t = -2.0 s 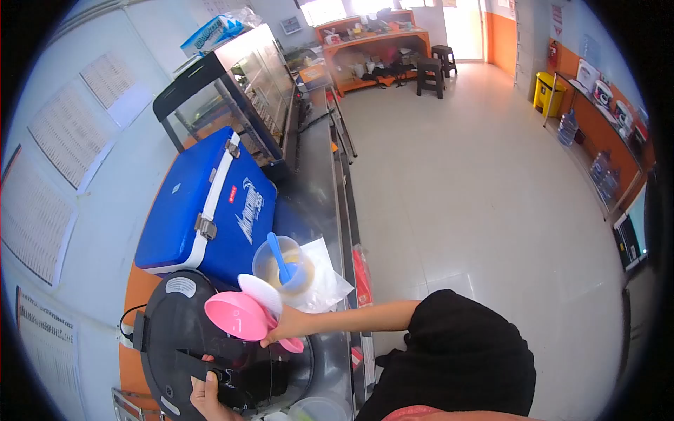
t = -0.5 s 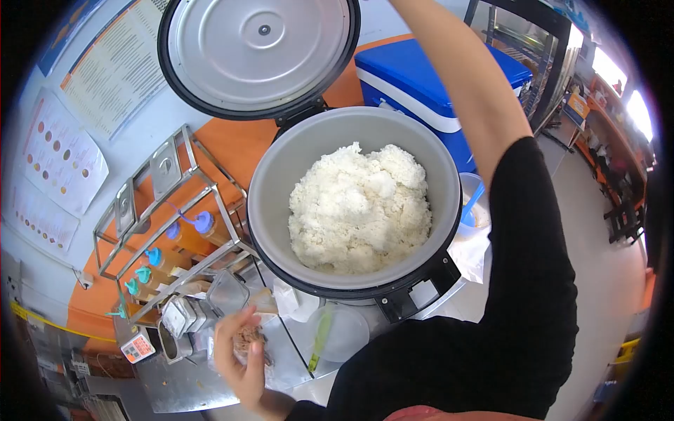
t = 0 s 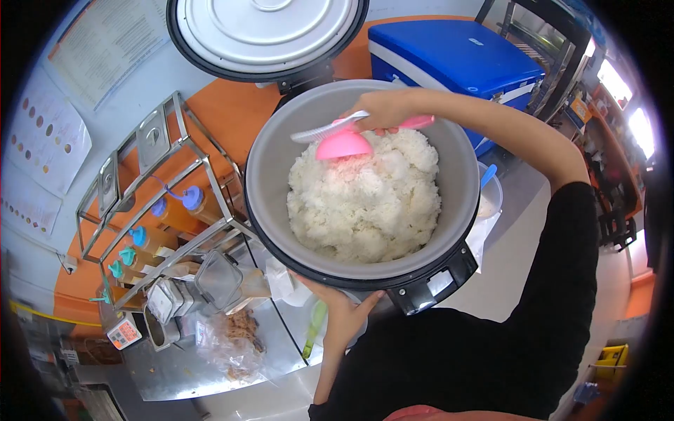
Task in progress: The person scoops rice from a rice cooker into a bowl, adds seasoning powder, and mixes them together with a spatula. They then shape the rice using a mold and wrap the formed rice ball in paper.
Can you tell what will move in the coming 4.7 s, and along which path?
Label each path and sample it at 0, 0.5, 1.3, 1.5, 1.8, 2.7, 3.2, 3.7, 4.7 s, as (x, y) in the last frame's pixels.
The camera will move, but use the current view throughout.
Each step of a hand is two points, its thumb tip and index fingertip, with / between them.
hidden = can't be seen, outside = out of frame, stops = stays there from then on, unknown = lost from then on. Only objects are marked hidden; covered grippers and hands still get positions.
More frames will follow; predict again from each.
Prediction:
pink plastic scoop: (353, 142) (344, 158) (367, 224) (358, 231) (361, 235) (351, 232) (361, 186) (368, 357) (354, 321)
white rice paddle: (326, 128) (318, 141) (346, 192) (335, 208) (339, 212) (331, 196) (363, 138) (357, 287) (364, 317)
clear plastic bowl: (329, 321) (329, 321) (329, 321) (329, 321) (329, 321) (329, 321) (329, 321) (335, 322) (348, 323)
left hand: (378, 292)/(307, 268) (382, 289)/(298, 271) (364, 296)/(300, 274) (363, 295)/(303, 276) (356, 295)/(303, 276) (349, 296)/(301, 275) (318, 299)/(285, 282) (297, 332)/(284, 320) (323, 341)/(323, 330)
right hand: (359, 116)/(344, 111) (346, 149)/(356, 147) (370, 214)/(382, 222) (360, 224)/(374, 232) (364, 229)/(377, 238) (356, 224)/(368, 232) (379, 186)/(376, 194) (390, 345)/(383, 370) (384, 324)/(366, 297)

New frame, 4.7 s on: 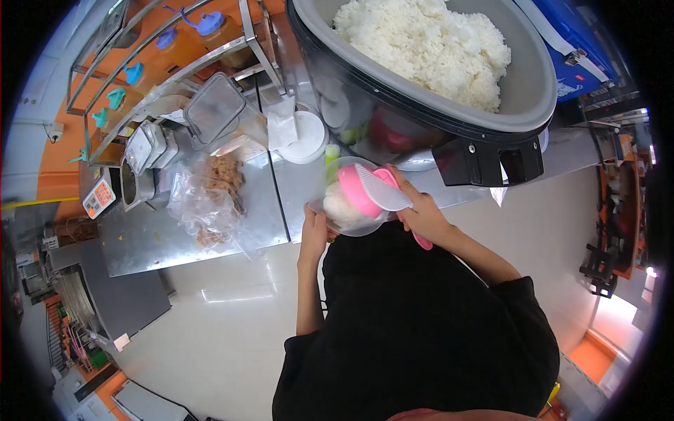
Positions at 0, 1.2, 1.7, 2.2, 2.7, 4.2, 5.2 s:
pink plastic scoop: (366, 196) (590, 224) (626, 110) hidden hidden hidden hidden
white rice paddle: (383, 192) (605, 260) hidden hidden hidden (310, 213) (396, 287)
black rice cooker lid: hidden hidden hidden outside (453, 2) (408, 107) (408, 107)
clear plastic bowl: (353, 202) (339, 192) stops
silver foil seasoning bag: hidden hidden hidden hidden hidden (121, 184) (400, 199)
right hand: (405, 209)/(393, 168) (584, 240)/(578, 226) (631, 134)/(621, 128) unknown

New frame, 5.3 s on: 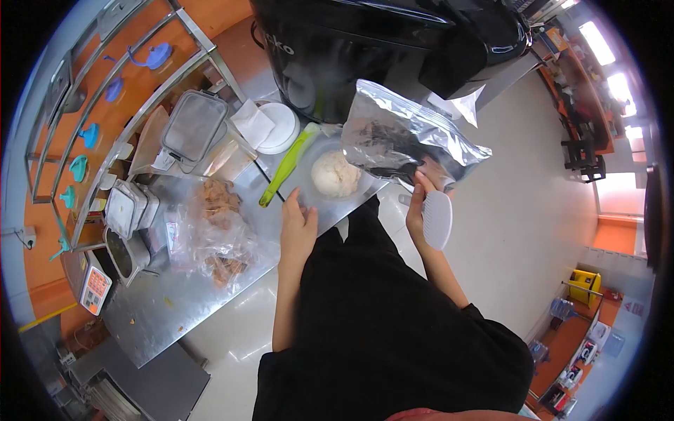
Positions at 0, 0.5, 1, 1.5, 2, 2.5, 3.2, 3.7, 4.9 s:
white rice paddle: (437, 218) (423, 216) (406, 203) (395, 192) (408, 178) (451, 198) (376, 201) (366, 168) (370, 174)
clear plastic bowl: (336, 169) (336, 169) (336, 169) (336, 169) (336, 169) (336, 169) (336, 169) (336, 169) (350, 171)
silver foil seasoning bag: (408, 137) (405, 136) (377, 132) (355, 136) (363, 129) (418, 138) (330, 169) (242, 182) hidden
left hand: (313, 209)/(298, 190) (314, 209)/(300, 190) (307, 212)/(294, 190) (330, 151)/(316, 125) (336, 151)/(319, 125) (300, 160)/(286, 132) (304, 199)/(298, 188) (267, 198)/(256, 191) (322, 192)/(311, 177)
right hand: (417, 184)/(415, 173) (411, 186)/(413, 171) (384, 189)/(393, 163) (385, 181)/(385, 155) (398, 171)/(396, 148) (421, 186)/(427, 171) (360, 221)/(355, 198) (382, 193)/(377, 173) (385, 197)/(375, 175)

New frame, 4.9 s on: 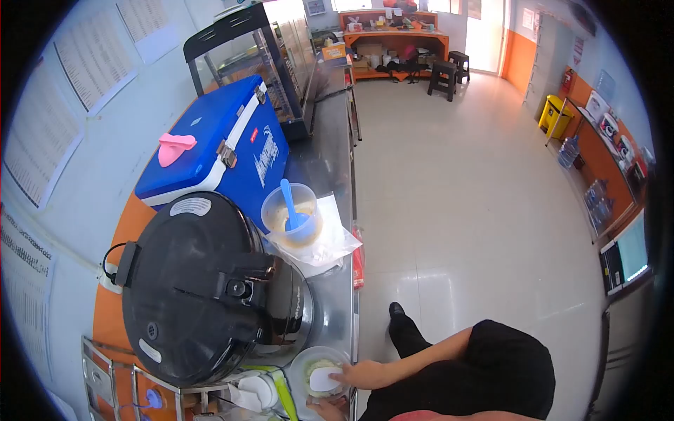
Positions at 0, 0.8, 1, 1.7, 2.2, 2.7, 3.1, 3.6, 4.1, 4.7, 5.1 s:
white rice paddle: (325, 379) (318, 373) (314, 375) (314, 384) (307, 399) (318, 386) (327, 381) (320, 381) (315, 379) (301, 383) (306, 383)
clear plastic bowl: (320, 377) (315, 381) (313, 383) (314, 381) (313, 381) (313, 383) (313, 383) (313, 387) stops
left hand: (320, 399)/(307, 395) (316, 404)/(299, 404) (316, 403)/(298, 403) (319, 401)/(299, 400) (317, 403)/(298, 400) (316, 403)/(298, 401) (316, 403)/(297, 401) (340, 397)/(296, 401) stops
right hand: (348, 381)/(330, 375) (336, 374)/(330, 369) (331, 378)/(334, 371) (343, 382)/(326, 375) (335, 399)/(328, 391) (346, 383)/(322, 374) (353, 373)/(325, 366) (343, 381)/(341, 372) (334, 377)/(341, 369) (329, 380)/(317, 375) (325, 384)/(330, 375)

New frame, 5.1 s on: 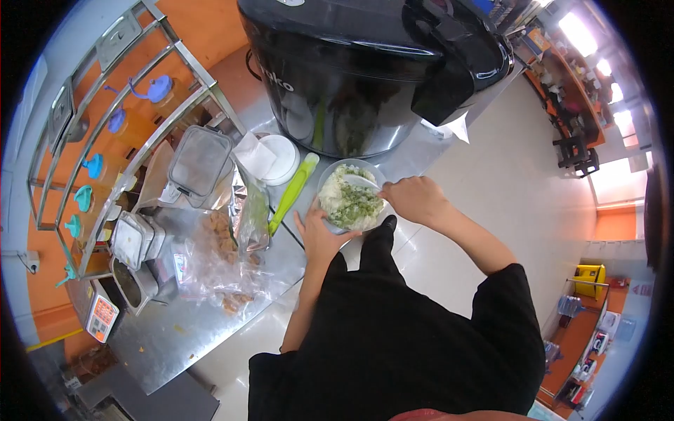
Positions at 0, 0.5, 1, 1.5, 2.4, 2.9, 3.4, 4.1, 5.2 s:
white rice paddle: (362, 183) (361, 165) (346, 200) (392, 193) (364, 188) (365, 185) (357, 180) (362, 172) (364, 179)
left hand: (359, 231)/(326, 212) (358, 232)/(326, 215) (357, 230)/(326, 215) (355, 230)/(326, 214) (360, 232)/(318, 198) (361, 232)/(318, 196) (356, 232)/(327, 197) (326, 207)/(311, 186) (320, 205)/(311, 187)
right hand: (384, 199)/(391, 197) (378, 170)/(388, 171) (377, 211)/(381, 206) (399, 187)/(413, 196) (380, 200)/(392, 199) (378, 188)/(387, 188) (371, 191)/(379, 186) (378, 182)/(383, 184) (369, 178)/(381, 180)

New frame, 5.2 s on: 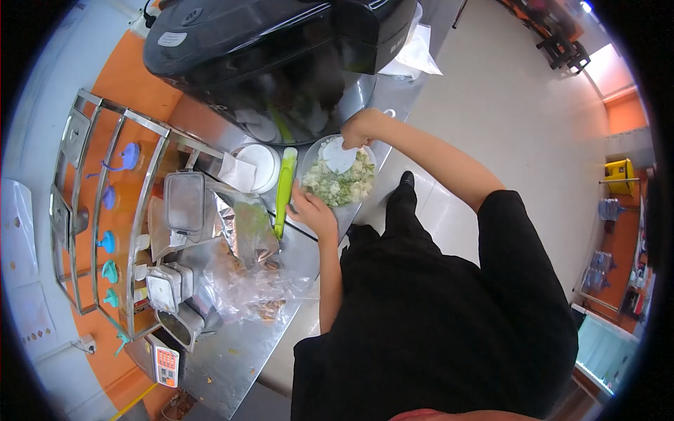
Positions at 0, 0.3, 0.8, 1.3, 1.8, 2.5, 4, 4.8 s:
white rice paddle: (340, 154) (333, 169) (346, 174) (333, 168) (319, 162) (322, 150) (321, 164) (314, 172)
clear plastic bowl: (338, 173) (341, 173) (337, 171) (333, 176) (326, 177) stops
left hand: (310, 194)/(296, 181) (310, 195)/(294, 181) (307, 191)/(293, 175) (302, 191)/(290, 179) (298, 191)/(284, 180) (304, 192)/(278, 189) (355, 203)/(298, 200) (345, 210)/(289, 194)
right hand: (344, 150)/(359, 148) (342, 164)/(359, 159) (356, 168)/(370, 160) (352, 170)/(355, 162) (346, 156)/(340, 152) (347, 156)/(345, 143) (356, 172)/(332, 154) (341, 170)/(329, 154)

